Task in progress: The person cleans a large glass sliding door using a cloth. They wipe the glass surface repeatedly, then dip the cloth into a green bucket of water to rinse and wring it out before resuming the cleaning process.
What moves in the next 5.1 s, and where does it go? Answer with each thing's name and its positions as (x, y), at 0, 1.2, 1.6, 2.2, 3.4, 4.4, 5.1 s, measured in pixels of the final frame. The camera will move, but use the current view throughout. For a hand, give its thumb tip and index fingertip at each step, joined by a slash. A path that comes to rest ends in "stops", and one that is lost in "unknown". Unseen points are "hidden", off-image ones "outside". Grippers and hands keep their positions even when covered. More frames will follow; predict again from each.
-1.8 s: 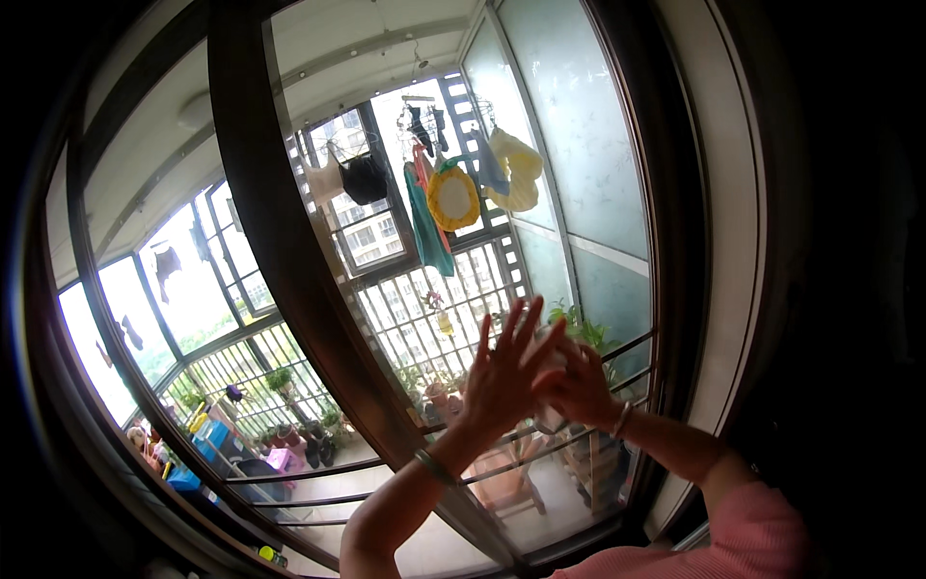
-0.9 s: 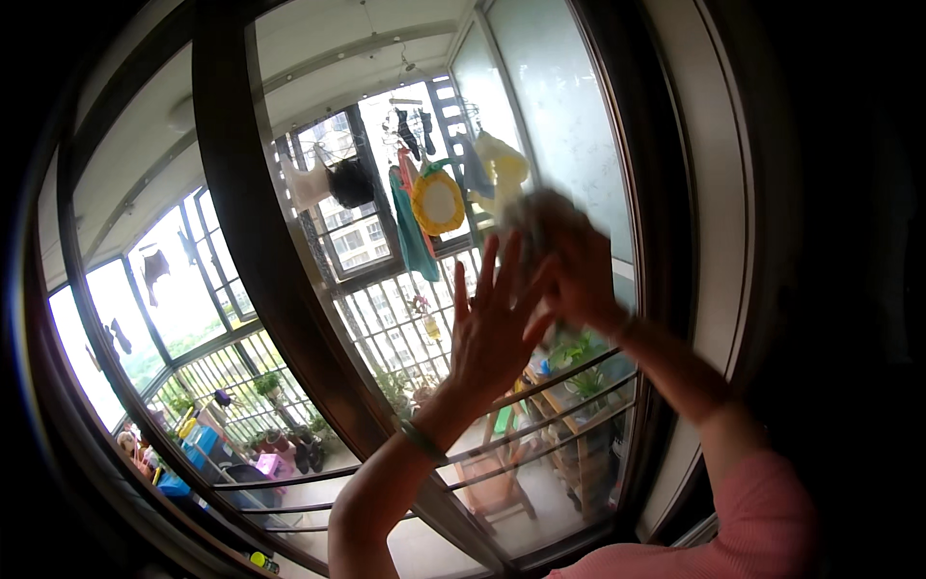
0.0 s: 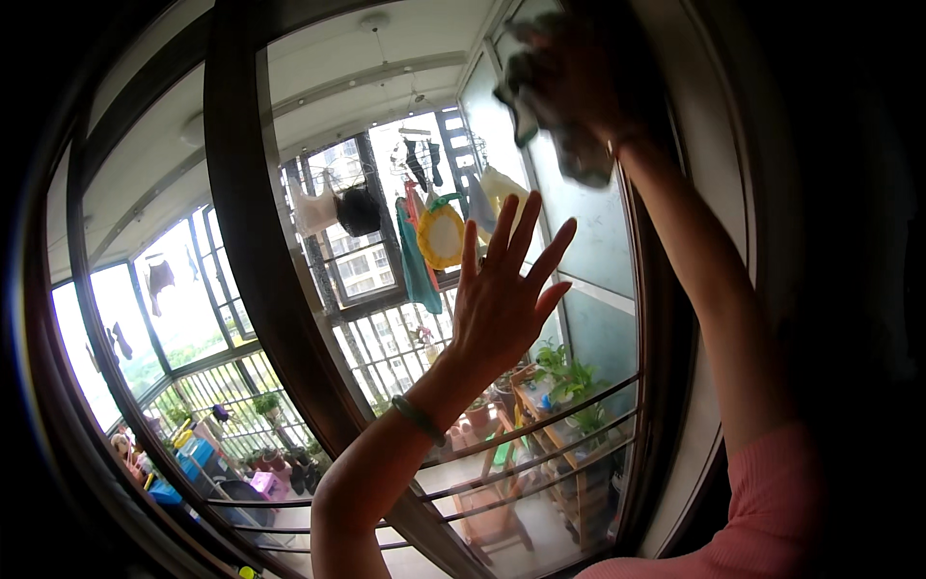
white and teal striped cloth: (547, 101) (368, 122) (365, 193) (367, 291) (400, 439) hidden (526, 480)
left hand: (566, 287)/(575, 223) (471, 342)/(470, 263) (507, 453)/(503, 402) (374, 409)/(337, 365) (407, 515)/(382, 489) (431, 497)/(393, 475) (501, 517)/(492, 489)
right hand: (523, 70)/(525, 39) (337, 101)/(339, 85) (479, 471)/(461, 447) (332, 218)/(325, 195) (409, 449)/(397, 443) unknown

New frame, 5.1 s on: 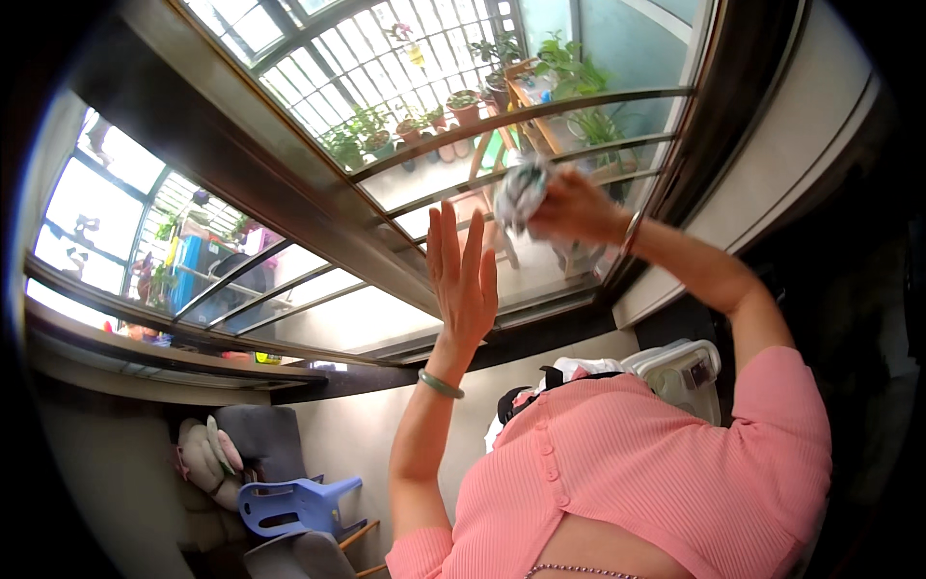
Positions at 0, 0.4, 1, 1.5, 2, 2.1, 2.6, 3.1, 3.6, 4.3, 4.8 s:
white and teal striped cloth: (524, 197) (543, 94) (592, 201) (619, 115) (626, 209) (620, 211) (540, 253) (477, 154) (437, 127) (541, 264) (585, 271)
left hand: (490, 250)/(479, 210) (571, 139)/(583, 85) (578, 268)/(596, 229) (602, 209)/(622, 164) (558, 272)/(561, 231) (553, 273)/(554, 232) (522, 282)/(515, 241) (465, 282)/(435, 246) (473, 287)/(442, 257) (508, 307)/(485, 287) (517, 315)/(495, 299)
right hand: (541, 218)/(528, 217) (547, 68)/(546, 37) (573, 224)/(580, 206) (638, 119)/(660, 95) (613, 202)/(652, 200) (614, 208)/(649, 211) (538, 244)/(532, 239) (471, 192)/(461, 137) (463, 80)/(447, 50) (551, 273)/(545, 262) (592, 258)/(594, 253)

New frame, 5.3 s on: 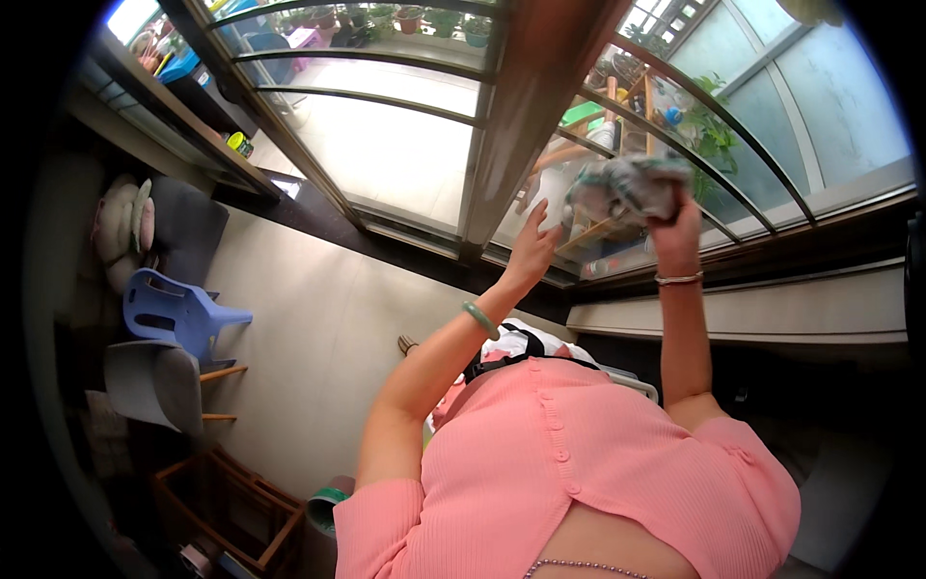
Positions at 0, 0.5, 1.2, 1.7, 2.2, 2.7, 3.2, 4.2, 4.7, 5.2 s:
white and teal striped cloth: (625, 190) (551, 15) (400, 40) (386, 138) (279, 11) (314, 152) (344, 94) (282, 46) outside hidden
left hand: (557, 225)/(541, 200) (464, 161)/(462, 153) (396, 140)/(405, 133) (378, 169)/(391, 164) (358, 149)/(372, 143) (350, 192)/(357, 187) (341, 128)/(327, 116) (346, 97)/(324, 75) (377, 67)/(338, 22) (323, 71)/(297, 40)
right hand: (672, 179)/(663, 166) (526, 9)/outside (353, 73)/(358, 48) (371, 125)/(370, 133) (267, 45)/(259, 44) (306, 169)/(292, 158) (339, 101)/(341, 95) (284, 68)/(270, 58) outside unknown

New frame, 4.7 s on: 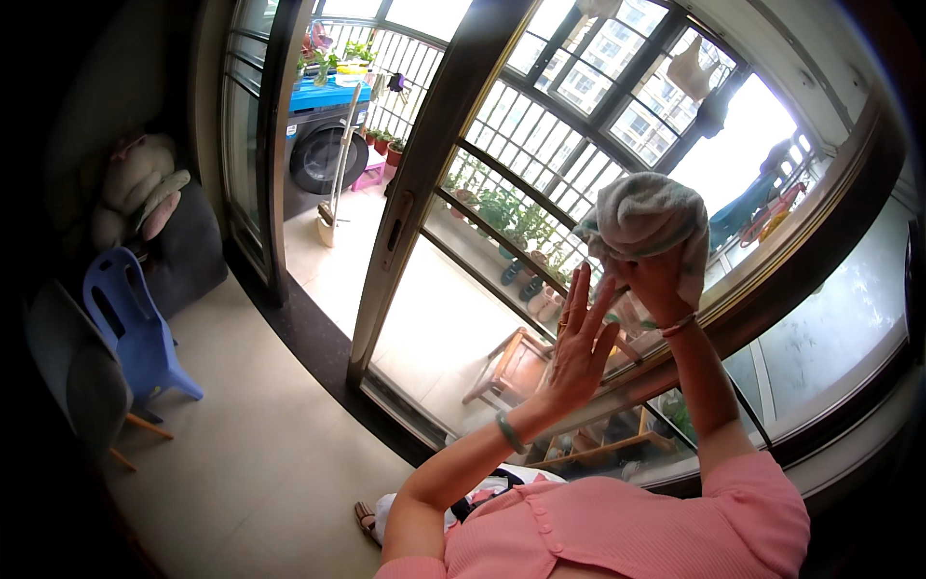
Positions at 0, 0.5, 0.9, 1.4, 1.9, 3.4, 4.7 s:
white and teal striped cloth: (648, 224) (551, 77) (520, 87) (531, 228) (672, 50) (321, 507) outside
left hand: (613, 325)/(611, 279) (578, 303)/(561, 257) (491, 267)/(465, 238) (524, 299)/(505, 264) (598, 251)/(575, 205) (297, 535)/(297, 506) outside
right hand: (610, 246)/(631, 205) (511, 83)/(507, 56) (509, 63)/(487, 59) (525, 199)/(511, 209) (643, 13)/outside (313, 485)/(304, 483) (210, 565)/(210, 567)

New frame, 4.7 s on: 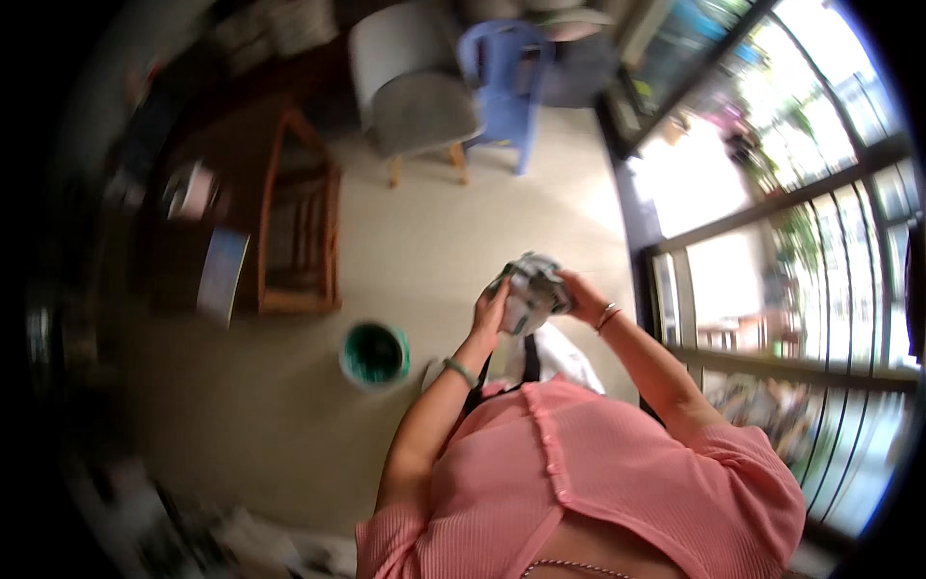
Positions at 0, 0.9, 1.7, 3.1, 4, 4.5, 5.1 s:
white and teal striped cloth: (530, 292) (497, 444) (481, 479) (496, 432) (497, 411) (492, 419) (491, 408)
left hand: (506, 279)/(511, 283) (502, 421)/(501, 422) (480, 455)/(481, 458) (485, 421)/(485, 406) (503, 401)/(503, 403) (485, 414)/(487, 419) (489, 399)/(481, 396)
right hand: (551, 270)/(535, 273) (504, 453)/(513, 442) (507, 493)/(496, 490) (506, 450)/(514, 448) (491, 415)/(500, 411) (479, 414)/(487, 412) (501, 413)/(509, 413)

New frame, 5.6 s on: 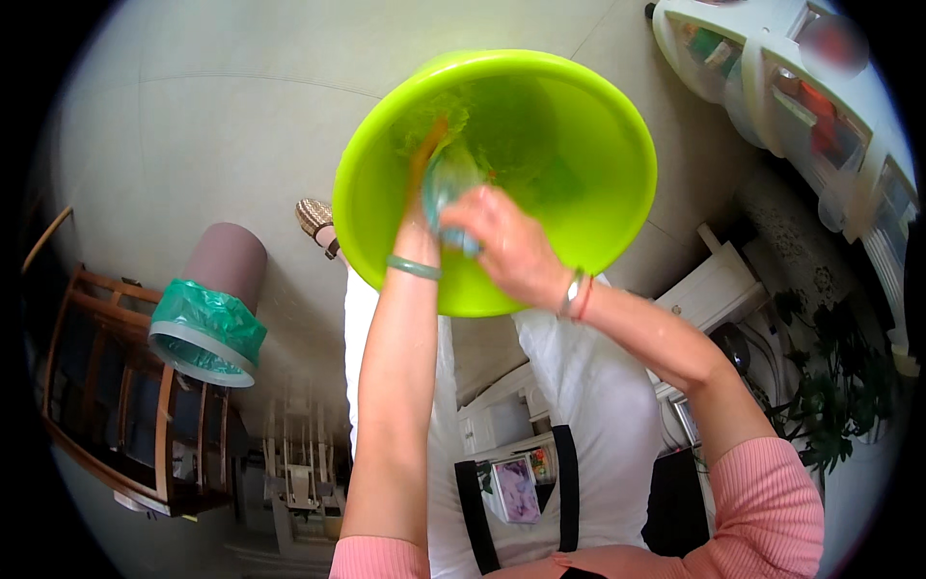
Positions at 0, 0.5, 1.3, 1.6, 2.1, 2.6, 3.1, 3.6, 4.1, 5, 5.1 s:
white and teal striped cloth: (453, 185) (471, 176) (464, 143) (456, 187) (491, 292) (500, 248) (498, 246) (511, 242) (521, 269) (548, 265) (565, 302)
left hand: (435, 132)/(454, 128) (442, 182)/(468, 172) (465, 155)/(411, 152) (450, 141)/(475, 145) (466, 174)/(493, 185) (522, 278)/(544, 288) (487, 265)/(525, 255) (501, 251)/(532, 236) (513, 282)/(547, 280) (528, 263)/(585, 279) (527, 301)/(619, 302)
right hand: (472, 243)/(449, 219) (408, 231)/(427, 222) (496, 125)/(510, 117) (489, 230)/(479, 207) (558, 347)/(551, 307) (493, 144)/(486, 142) (503, 202)/(505, 178) (584, 236)/(572, 200) (512, 186)/(512, 186) (599, 150)/(493, 137) (654, 179)/(539, 143)

